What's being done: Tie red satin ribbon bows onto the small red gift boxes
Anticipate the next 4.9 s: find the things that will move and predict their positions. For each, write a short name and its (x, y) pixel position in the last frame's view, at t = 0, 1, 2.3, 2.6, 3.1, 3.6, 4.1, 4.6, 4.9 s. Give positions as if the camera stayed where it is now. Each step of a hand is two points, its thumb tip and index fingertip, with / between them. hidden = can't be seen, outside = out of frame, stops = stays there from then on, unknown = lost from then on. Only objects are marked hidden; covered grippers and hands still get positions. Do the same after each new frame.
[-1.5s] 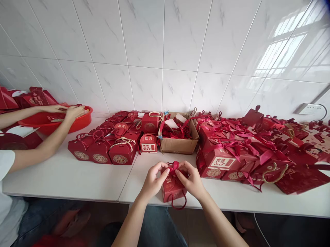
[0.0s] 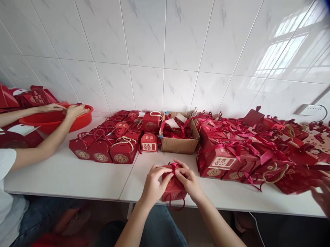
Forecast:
red gift box with red cord handles: (174, 187) (172, 193) (170, 193) (169, 192) (169, 192) (170, 193) stops
red satin ribbon: (174, 167) (176, 179) (174, 190) (175, 189) (174, 188) (174, 188) (174, 187) (173, 185) (174, 184)
left hand: (170, 173)/(172, 171) (169, 173)/(173, 177) (169, 178)/(171, 181) (168, 178)/(169, 183) (162, 181)/(168, 183) (169, 174)/(166, 179) (167, 175)/(164, 179) (174, 177)/(161, 184) (174, 181)/(165, 186)
right hand: (175, 170)/(172, 178) (176, 170)/(173, 164) (179, 182)/(167, 190) (179, 181)/(167, 188) (179, 180)/(168, 187) (180, 179)/(167, 186) (179, 179)/(170, 183) (179, 172)/(179, 172) (182, 169)/(183, 168)

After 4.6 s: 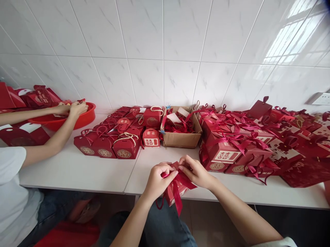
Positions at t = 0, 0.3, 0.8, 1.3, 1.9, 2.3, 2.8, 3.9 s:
left hand: (176, 171)/(163, 178) (176, 175)/(167, 180) (171, 164)/(171, 173) (177, 172)/(172, 174) (177, 173)/(172, 174) (163, 159)/(162, 175) (166, 171)/(170, 171) (161, 165)/(166, 168)
right hand: (181, 166)/(181, 166) (184, 163)/(185, 162) (183, 161)/(188, 174) (181, 166)/(188, 175) (184, 165)/(191, 175) (191, 155)/(191, 161) (178, 172)/(176, 171) (172, 176)/(174, 176)

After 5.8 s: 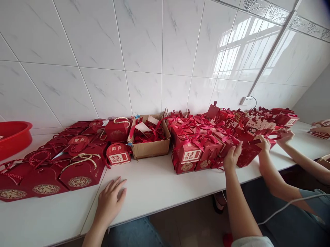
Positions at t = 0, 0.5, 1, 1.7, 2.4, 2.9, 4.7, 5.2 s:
red gift box with red cord handles: (226, 151) (218, 155) (216, 156) hidden hidden hidden hidden hidden
red gift box with gold rope handles: (118, 130) (118, 130) (118, 130) (120, 151) (124, 188) (142, 181) (133, 178) (130, 180)
red satin ribbon: (227, 141) (218, 143) (216, 144) hidden hidden hidden hidden hidden
left hand: (124, 189)/(126, 181) (123, 192)/(126, 184) (122, 196)/(126, 187) (120, 198)/(126, 189) (120, 200)/(125, 188) (120, 195)/(124, 185) (135, 187)/(123, 172) (123, 187)/(118, 171)
right hand: (234, 148)/(241, 141) (229, 148)/(242, 142) (156, 133)/(160, 118) unknown

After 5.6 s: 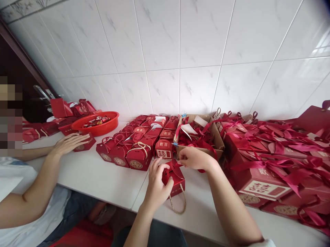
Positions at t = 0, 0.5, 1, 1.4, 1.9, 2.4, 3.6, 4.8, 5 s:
red satin ribbon: (180, 163) (176, 165) (178, 171) (174, 158) (197, 154) (181, 175) (172, 170) (169, 171) (168, 170)
left hand: (168, 176)/(170, 170) (170, 171)/(171, 170) (166, 167)/(168, 168) (165, 169)/(163, 161) (165, 175)/(161, 166) (154, 173)/(155, 183) (145, 178)/(144, 186) (154, 190)/(151, 207) (146, 175)/(151, 176)
right hand: (181, 163)/(184, 165) (177, 165)/(181, 169) (172, 164)/(167, 165) (171, 154)/(170, 157) (235, 136)/(234, 135) (167, 165)/(169, 161) (187, 165)/(183, 166) (181, 172)/(185, 177) (181, 160)/(181, 166)

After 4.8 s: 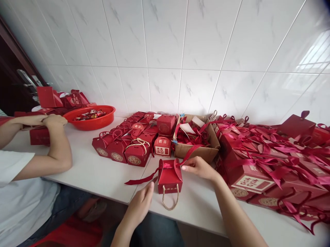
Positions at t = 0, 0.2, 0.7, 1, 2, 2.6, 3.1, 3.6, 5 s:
red satin ribbon: (169, 166) (168, 165) (168, 164) (169, 164) (172, 166) (176, 165) (175, 164) (173, 163) (184, 145)
left hand: (155, 184)/(151, 200) (147, 169)/(151, 171) (140, 158)/(141, 159) (138, 152)/(140, 151) (146, 140)/(145, 146) (162, 131)/(163, 135) (165, 130)/(165, 132) (159, 127)/(157, 127) (191, 133)/(192, 133)
right hand: (181, 167)/(184, 172) (182, 156)/(180, 162) (196, 150)/(188, 151) (200, 146)/(194, 147) (204, 126)/(196, 128) (191, 119)/(190, 133) (187, 125)/(189, 129) (194, 118)/(191, 121) (192, 121)/(189, 121)

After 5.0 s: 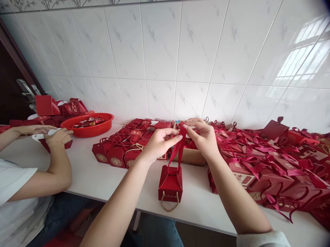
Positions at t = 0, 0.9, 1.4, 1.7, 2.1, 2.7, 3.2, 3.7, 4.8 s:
red gift box with gold rope handles: (171, 185) (171, 185) (171, 185) (171, 185) (171, 185) (171, 185) (171, 185) (171, 185) (177, 176)
red satin ribbon: (178, 146) (175, 139) (176, 144) (180, 145) (176, 147) (178, 145) (177, 159) (176, 174) (176, 172)
left hand: (184, 136)/(185, 136) (179, 136)/(169, 116) (173, 137)/(178, 141) (174, 145)/(178, 146) (173, 146)/(177, 144) (180, 140)/(183, 141) (166, 132)/(166, 136) (162, 139)/(161, 137) (171, 172)/(164, 161)
right hand: (184, 126)/(182, 126) (175, 143)/(180, 146) (179, 136)/(175, 138) (180, 136)/(177, 138) (181, 143)/(177, 147) (186, 150)/(176, 149) (196, 177)/(192, 183) (210, 207)/(210, 221) (182, 182)/(181, 166)

